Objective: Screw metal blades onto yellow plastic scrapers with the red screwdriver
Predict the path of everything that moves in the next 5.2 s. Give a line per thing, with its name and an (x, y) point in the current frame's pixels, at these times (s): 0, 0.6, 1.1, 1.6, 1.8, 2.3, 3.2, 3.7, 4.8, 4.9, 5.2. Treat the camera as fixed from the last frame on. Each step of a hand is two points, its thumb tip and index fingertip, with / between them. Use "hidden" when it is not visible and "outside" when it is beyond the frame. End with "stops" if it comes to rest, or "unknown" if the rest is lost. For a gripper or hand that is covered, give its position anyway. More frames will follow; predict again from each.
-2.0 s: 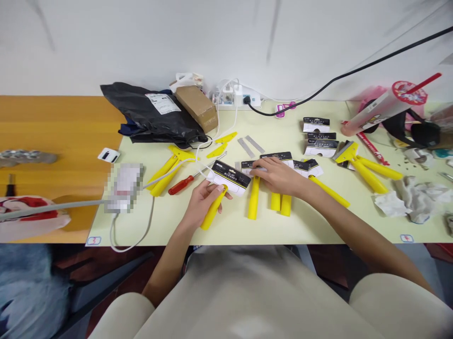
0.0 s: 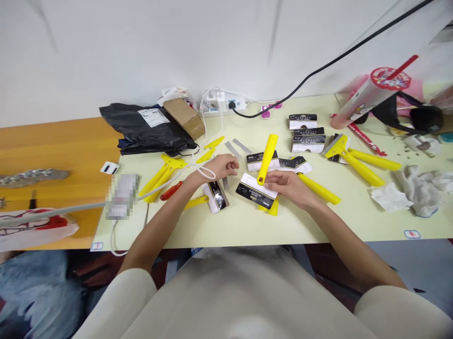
yellow scraper with card sleeve: (206, 198) (206, 198) (206, 198) (206, 198) (204, 197) (198, 200) (192, 211) (194, 209) (206, 212) (209, 211) (210, 210)
yellow scraper with card sleeve: (263, 176) (261, 187) (250, 173) (245, 165) (258, 143) (242, 161) (241, 155) stops
left hand: (237, 173)/(237, 169) (245, 172)/(245, 175) (249, 180)/(248, 180) (213, 180)/(214, 174) (203, 205)/(201, 190) (198, 207)/(196, 196) (191, 216)/(201, 213) (194, 208)/(204, 205) (210, 206)/(217, 205) stops
right hand: (264, 187)/(262, 179) (263, 200)/(261, 192) (250, 185)/(248, 181) (246, 175)/(246, 170) (255, 155)/(255, 148) (247, 155)/(241, 152) (214, 160)/(215, 164) (206, 159)/(206, 160) (218, 198)/(218, 191) (220, 202)/(219, 193) (222, 203)/(217, 193)

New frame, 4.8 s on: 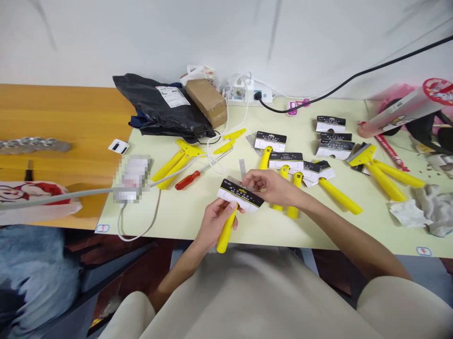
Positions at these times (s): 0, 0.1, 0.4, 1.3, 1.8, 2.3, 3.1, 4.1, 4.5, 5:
yellow scraper with card sleeve: (234, 209) (237, 209) (238, 208) (239, 206) (237, 205) (230, 195) (275, 172) (287, 177) stops
yellow scraper with card sleeve: (268, 153) (268, 153) (268, 153) (268, 153) (268, 153) (268, 153) (321, 162) (324, 163) stops
yellow scraper with card sleeve: (284, 174) (284, 174) (284, 174) (284, 174) (284, 174) (284, 174) (322, 204) (331, 191) stops
yellow scraper with card sleeve: (297, 181) (297, 181) (297, 181) (297, 181) (297, 181) (297, 181) (336, 211) (340, 203) stops
yellow scraper with card sleeve: (326, 186) (326, 186) (326, 186) (326, 186) (326, 186) (326, 186) (395, 212) (388, 208) stops
red screwdriver: (195, 175) (195, 175) (195, 175) (195, 175) (195, 175) (195, 175) (195, 175) (198, 179) (210, 194) (283, 179)
bare yellow scraper: (176, 169) (176, 169) (176, 169) (176, 169) (176, 169) (176, 169) (176, 169) (176, 169) (176, 169) (187, 152)
right hand: (245, 196)/(244, 188) (247, 200)/(245, 190) (249, 201)/(245, 190) (255, 203)/(251, 201) (252, 204)/(257, 186) (253, 173)/(250, 168) (306, 181)/(304, 178) (220, 186)/(212, 183) (213, 190)/(209, 186) (274, 185)/(265, 179)

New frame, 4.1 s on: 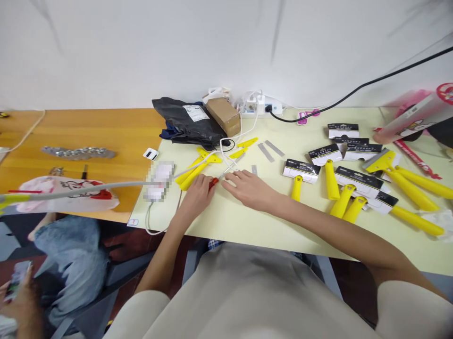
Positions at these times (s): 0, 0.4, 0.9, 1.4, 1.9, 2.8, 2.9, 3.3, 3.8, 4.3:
red screwdriver: (214, 182) (225, 195) (291, 178) (340, 117) (342, 116) (344, 121) (333, 118) (248, 149) (237, 157) (270, 156)
bare yellow scraper: (195, 175) (195, 175) (204, 159) (227, 196) (245, 200) (243, 210) stops
yellow plastic clamp plate: (238, 153) (238, 153) (238, 153) (238, 153) (238, 153) (238, 153) (238, 153) (238, 153) (231, 152) (257, 149)
left hand: (214, 187)/(215, 182) (226, 205)/(224, 190) (201, 168)/(202, 162) (234, 185)/(233, 185) (258, 187)/(252, 193) (248, 172)/(249, 173) (240, 166)/(242, 168) (228, 160)/(228, 160) (223, 157)/(225, 158) (228, 166)/(229, 166)
right hand: (233, 188)/(226, 185) (227, 191)/(224, 188) (282, 183)/(274, 176) (316, 132)/(333, 112) (320, 132)/(329, 117) (319, 134)/(331, 122) (297, 132)/(304, 130) (245, 154)/(241, 152) (238, 151)/(235, 151) (269, 154)/(263, 151)

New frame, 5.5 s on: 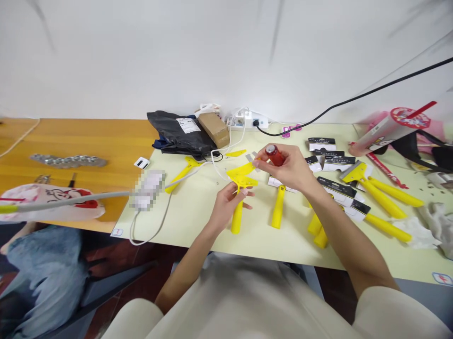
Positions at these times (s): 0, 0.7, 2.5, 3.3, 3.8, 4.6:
red screwdriver: (276, 156) (274, 168) hidden (238, 150) (236, 150) (292, 150)
bare yellow scraper: (239, 201) (251, 197) (200, 181) (211, 191) (212, 192) (250, 198)
yellow plastic clamp plate: (241, 170) (251, 172) (208, 163) (229, 177) (230, 178) (265, 176)
metal blade: hidden hidden hidden (224, 168) (224, 169) (270, 171)
left hand: (247, 190)/(248, 185) (255, 179)/(259, 179) (202, 165)/(204, 168) (219, 180)/(224, 184) (219, 180)/(226, 183) (265, 187)/(269, 189)
right hand: (254, 162)/(260, 163) (267, 173)/(272, 177) unknown

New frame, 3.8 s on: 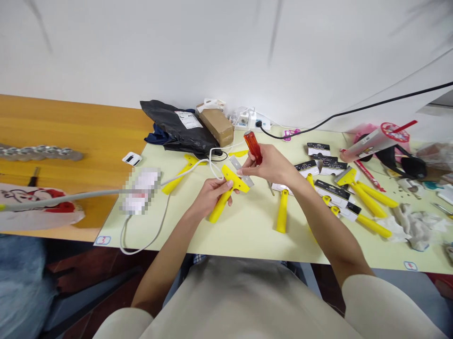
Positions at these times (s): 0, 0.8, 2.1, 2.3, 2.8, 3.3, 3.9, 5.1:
red screwdriver: (256, 153) (326, 158) (421, 197) (429, 196) (411, 192) (383, 194) (323, 178) (315, 149)
bare yellow scraper: (225, 195) (277, 204) (326, 238) (322, 237) (317, 234) (306, 228) (274, 218) (277, 188)
yellow plastic clamp plate: (235, 179) (292, 185) (353, 228) (351, 226) (344, 223) (324, 207) (286, 192) (285, 166)
metal blade: (242, 171) (301, 178) (351, 202) (351, 196) (342, 196) (328, 197) (287, 184) (284, 160)
left hand: (234, 182)/(238, 186) (292, 193)/(290, 194) (354, 240)/(344, 235) (352, 238)/(340, 233) (340, 232)/(335, 226) (320, 212)/(318, 210) (286, 197)/(286, 194) (244, 169)/(240, 167)
right hand: (242, 172)/(253, 169) (302, 180)/(313, 173) (365, 213)/(397, 212) (365, 209)/(400, 213) (357, 207)/(389, 208) (335, 209)/(379, 213) (288, 192)/(321, 194) (288, 167)/(301, 165)

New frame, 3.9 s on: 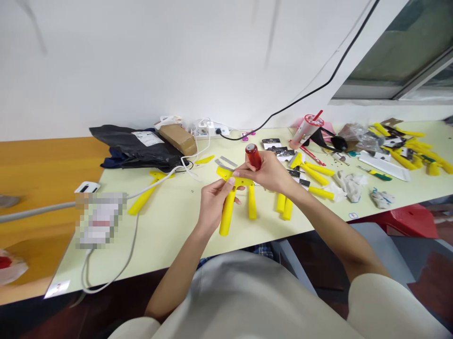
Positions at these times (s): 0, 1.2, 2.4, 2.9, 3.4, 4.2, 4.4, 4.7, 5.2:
red screwdriver: (254, 158) (251, 140) (228, 164) (227, 163) (255, 151) (262, 144) (261, 146) (257, 150) (238, 163)
bare yellow scraper: (229, 201) (231, 177) (223, 198) (223, 196) (243, 181) (245, 175) (245, 176) (244, 177) (229, 193)
yellow plastic clamp plate: (234, 177) (234, 158) (221, 181) (220, 180) (243, 166) (248, 160) (246, 161) (244, 165) (227, 179)
metal blade: (234, 170) (232, 153) hidden hidden (242, 161) (246, 156) (245, 157) (242, 161) (232, 165)
metal blade: (222, 165) (222, 165) (222, 165) (222, 165) (222, 165) (224, 182) (222, 181) (221, 190) (226, 188)
left hand: (235, 181)/(239, 180) (207, 171)/(204, 170) (213, 180)/(212, 183) (204, 179)/(203, 178) (190, 178)/(194, 173) (220, 180)/(223, 177) (220, 177)/(218, 178) (218, 185)/(219, 188) (220, 179)/(223, 179)
right hand: (233, 175)/(258, 171) (236, 158)/(246, 155) (222, 178)/(227, 175) (221, 176)/(226, 174) (244, 163)/(249, 162) (250, 157)/(256, 157) (249, 159)/(257, 157) (246, 162)/(253, 162) (230, 175)/(233, 174)

